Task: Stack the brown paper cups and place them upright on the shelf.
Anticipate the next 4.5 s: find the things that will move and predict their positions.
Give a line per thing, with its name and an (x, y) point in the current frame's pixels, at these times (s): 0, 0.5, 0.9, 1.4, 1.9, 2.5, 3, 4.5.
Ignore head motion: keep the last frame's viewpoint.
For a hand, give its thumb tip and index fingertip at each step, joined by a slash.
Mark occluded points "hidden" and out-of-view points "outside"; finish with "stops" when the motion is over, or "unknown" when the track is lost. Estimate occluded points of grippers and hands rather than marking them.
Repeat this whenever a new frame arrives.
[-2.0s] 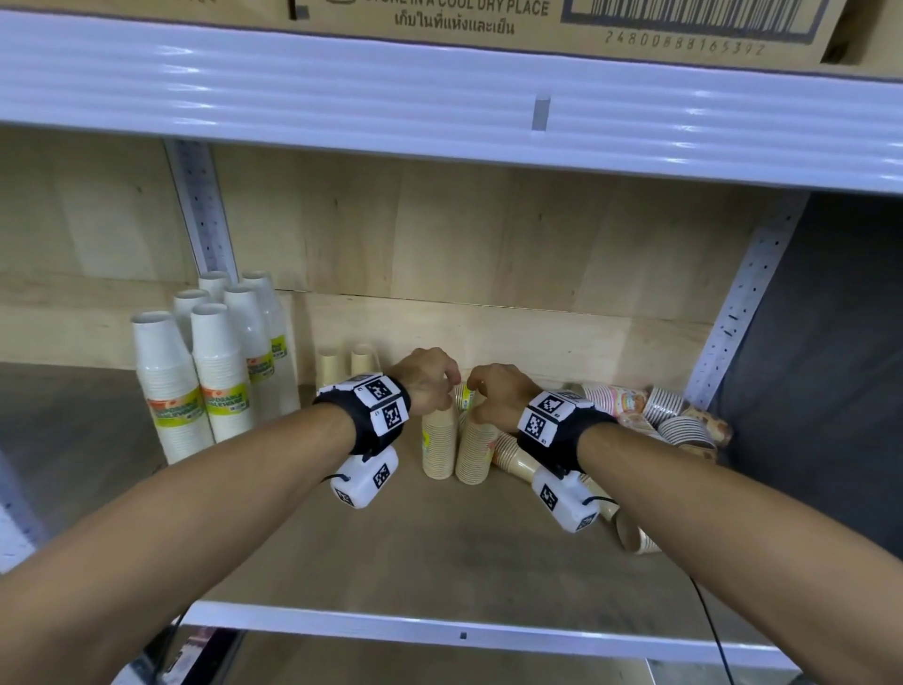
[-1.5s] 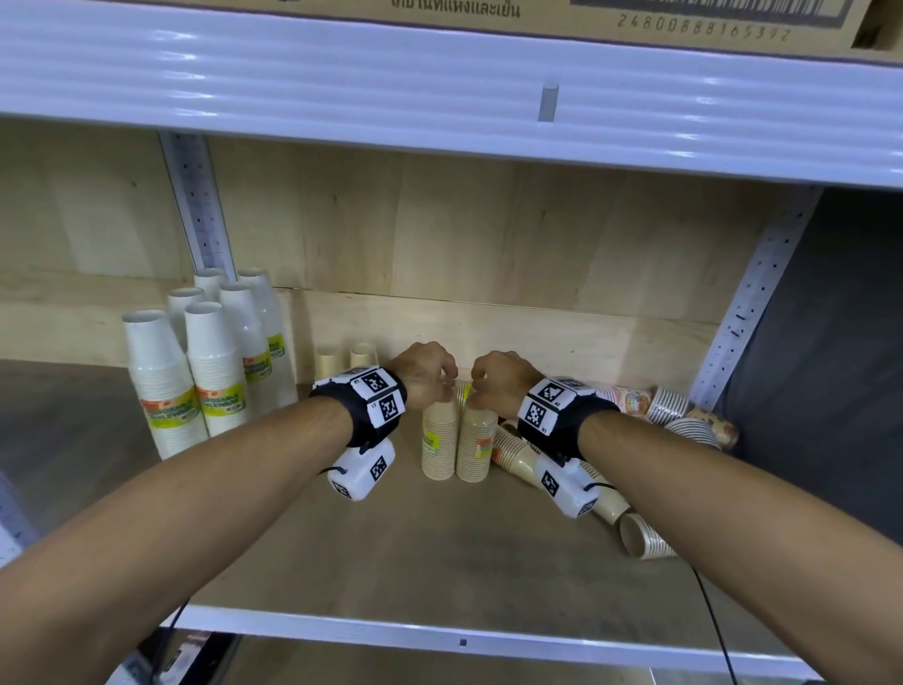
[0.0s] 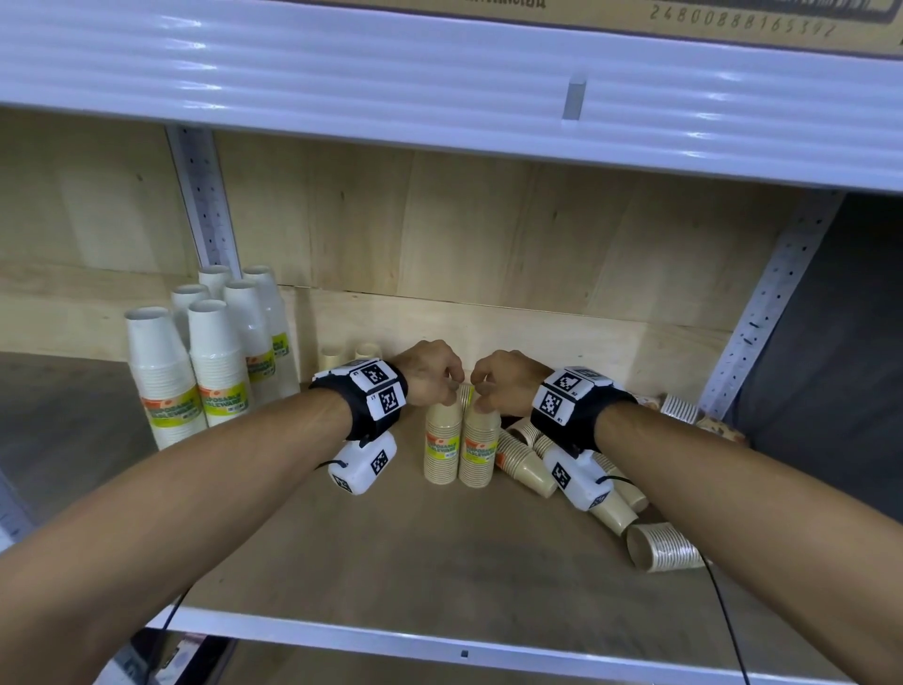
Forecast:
brown paper cup stack: (442, 443) (382, 429) (318, 419) (299, 423) (320, 411) stops
brown paper cup stack: (480, 445) (427, 430) (363, 423) (343, 422) (360, 401) stops
brown paper cup stack: (525, 466) (525, 466) (525, 466) (525, 466) (525, 466) (525, 466) (525, 468) (491, 447)
brown paper cup stack: (610, 507) (610, 507) (610, 507) (610, 507) (610, 507) (610, 507) (575, 465) (571, 460)
left hand: (454, 395)/(461, 377) (399, 379)/(407, 365) (344, 377)/(354, 361) (329, 382)/(339, 366) (379, 357)/(391, 339) (524, 444)/(535, 419) (549, 489)/(564, 471) (531, 432)/(528, 404)
right hand: (476, 405)/(474, 385) (430, 394)/(431, 376) (375, 392)/(379, 376) (361, 390)/(361, 373) (434, 380)/(431, 354) (570, 461)/(575, 436) (583, 497)/(593, 472) (571, 435)/(578, 410)

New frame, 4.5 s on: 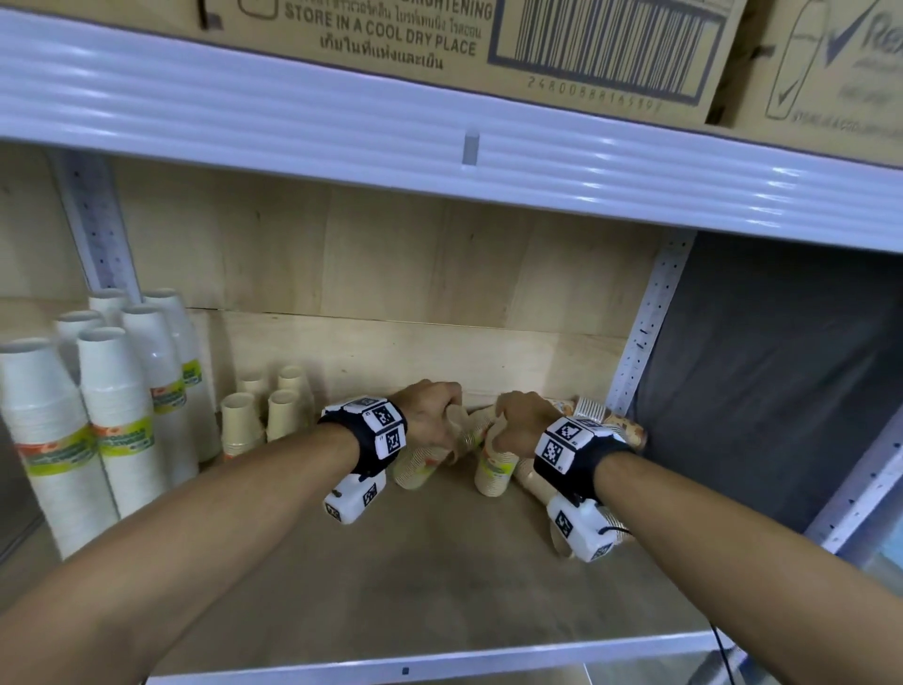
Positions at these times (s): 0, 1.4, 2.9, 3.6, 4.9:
brown paper cup stack: (422, 460) (444, 466) (229, 493) (242, 457) (242, 457)
brown paper cup stack: (495, 463) (478, 470) (283, 480) (286, 442) (286, 442)
brown paper cup stack: (578, 539) (578, 539) (578, 539) (578, 539) (598, 527)
left hand: (460, 442)/(455, 415) (459, 415)/(466, 405) (239, 442)/(257, 430) (264, 400)/(274, 389) (507, 463)/(517, 428)
right hand: (496, 441)/(502, 417) (474, 420)/(492, 420) (277, 439)/(285, 425) (285, 424)/(290, 396) (609, 524)/(600, 481)

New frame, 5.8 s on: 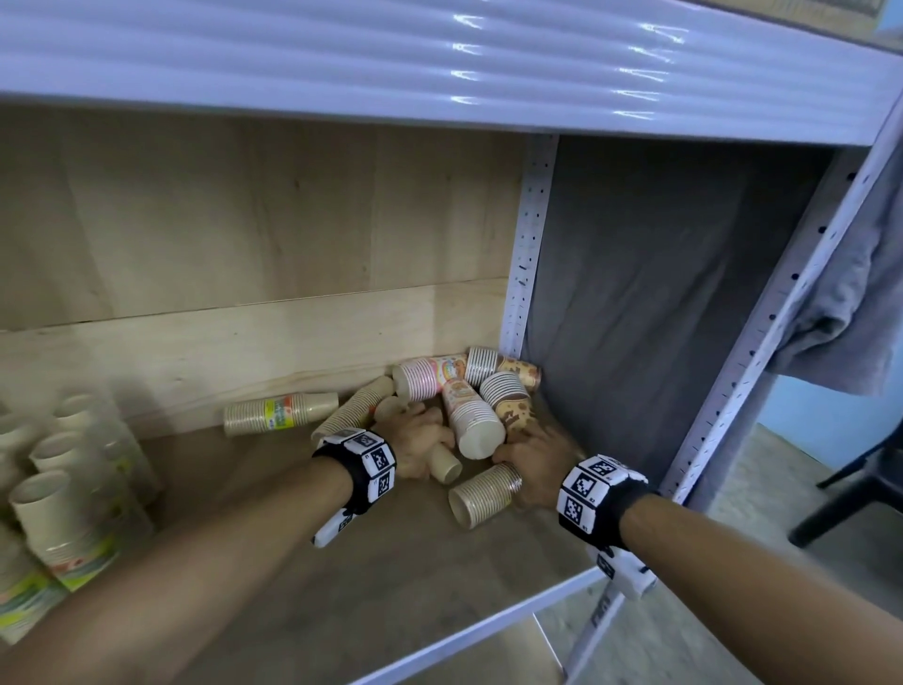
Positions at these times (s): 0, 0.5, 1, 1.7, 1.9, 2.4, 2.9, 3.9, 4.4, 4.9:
brown paper cup stack: (429, 448) (431, 439) (401, 427) (385, 441) (383, 443) (380, 448) (382, 450) (382, 456) (379, 456) (314, 487)
brown paper cup stack: (488, 494) (481, 493) (463, 474) (424, 456) (421, 456) (418, 459) (419, 458) (421, 457) (420, 457) (376, 485)
left hand: (429, 477)/(449, 447) (433, 464)/(444, 432) (423, 424)/(413, 403) (394, 422)/(394, 396) (394, 417)/(396, 384) (389, 396)/(396, 381) (397, 399)/(400, 374) (400, 400)/(390, 385) (393, 409)/(393, 393) (312, 437)/(319, 420)
right hand: (512, 499)/(492, 458) (508, 505)/(489, 463) (497, 480)/(479, 445) (425, 429)/(419, 399) (421, 419)/(416, 389) (413, 407)/(420, 390) (413, 406)/(425, 389) (413, 409)/(427, 398) (410, 409)/(425, 394) (354, 438)/(372, 419)

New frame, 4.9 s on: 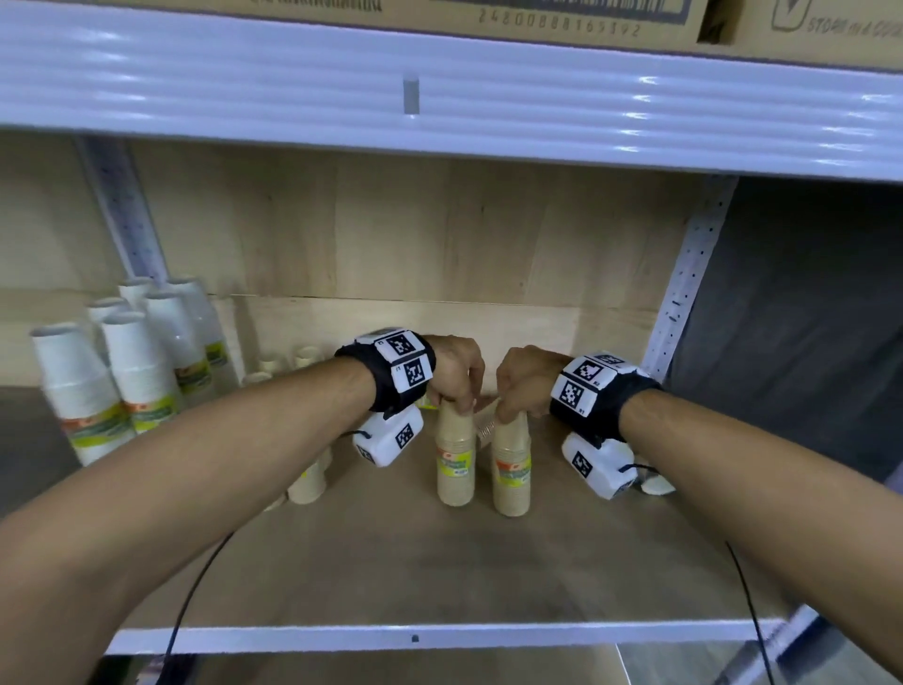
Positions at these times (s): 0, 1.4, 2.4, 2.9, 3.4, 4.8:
brown paper cup stack: (456, 455) (225, 502) (222, 488) stops
brown paper cup stack: (511, 463) (268, 495) (293, 502) stops
brown paper cup stack: (426, 390) (426, 390) (426, 390) (426, 390) (448, 380) (425, 378)
brown paper cup stack: (481, 422) (481, 422) (481, 422) (481, 422) (485, 406) (474, 399)
left hand: (466, 410)/(471, 399) (221, 455)/(230, 431) (399, 371)/(407, 347) (434, 389)/(441, 360) (449, 406)/(453, 373) (434, 395)/(438, 363)
right hand: (499, 419)/(514, 409) (240, 456)/(266, 432) (452, 391)/(455, 362) (499, 409)/(484, 374) (507, 418)/(485, 385) (496, 409)/(498, 386)

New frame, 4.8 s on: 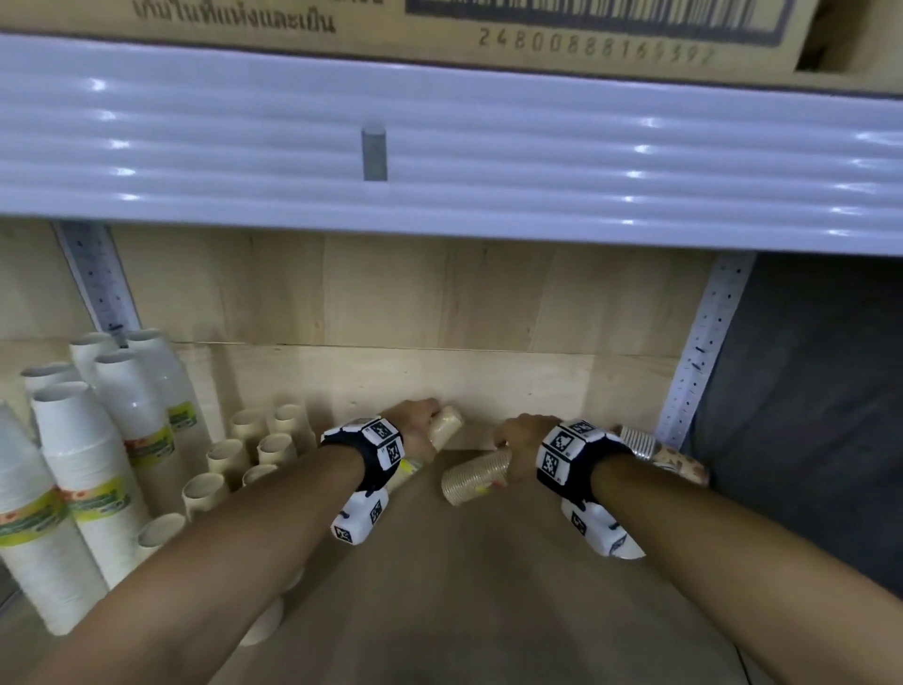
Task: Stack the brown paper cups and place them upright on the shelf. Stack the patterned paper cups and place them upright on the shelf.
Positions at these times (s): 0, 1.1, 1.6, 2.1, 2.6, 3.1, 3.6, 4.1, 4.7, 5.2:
brown paper cup stack: (420, 449) (432, 485) (434, 486) (385, 537) (240, 651) outside outside outside outside hidden
brown paper cup stack: (477, 476) (472, 482) (472, 483) (444, 526) (330, 620) (215, 669) (198, 675) (200, 665) (200, 665) hidden
left hand: (432, 458)/(437, 418) (454, 440)/(441, 420) (451, 444)/(446, 428) (395, 476)/(403, 462) (259, 551)/(266, 527) (141, 607)/(150, 565) (124, 627)/(141, 584) (179, 522)/(202, 484) (437, 431)/(445, 392) (576, 451)/(567, 426)
right hand: (503, 474)/(504, 445) (474, 438)/(465, 417) (468, 441)/(468, 419) (433, 474)/(432, 454) (315, 560)/(327, 532) (179, 614)/(218, 573) (153, 624)/(183, 586) (193, 549)/(237, 512) (467, 412)/(492, 399) (631, 459)/(654, 452)

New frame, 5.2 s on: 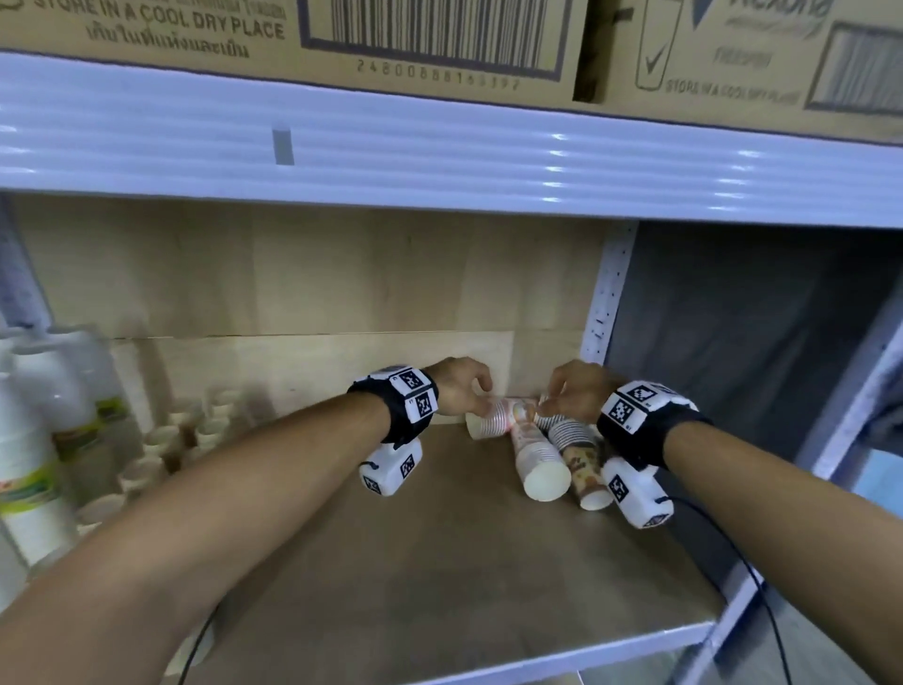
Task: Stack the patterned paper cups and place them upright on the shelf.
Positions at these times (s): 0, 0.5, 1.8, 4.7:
pink patterned paper cup stack: (538, 460) (543, 456) (532, 456) (294, 492)
brown patterned paper cup stack: (581, 463) (583, 457) (580, 458) (352, 474)
left hand: (494, 408)/(488, 390) (540, 432)/(516, 424) (545, 474)/(530, 436) (302, 457)/(291, 446)
right hand: (539, 410)/(558, 404) (569, 446)/(589, 409) (572, 454)/(591, 438) (338, 454)/(345, 430)

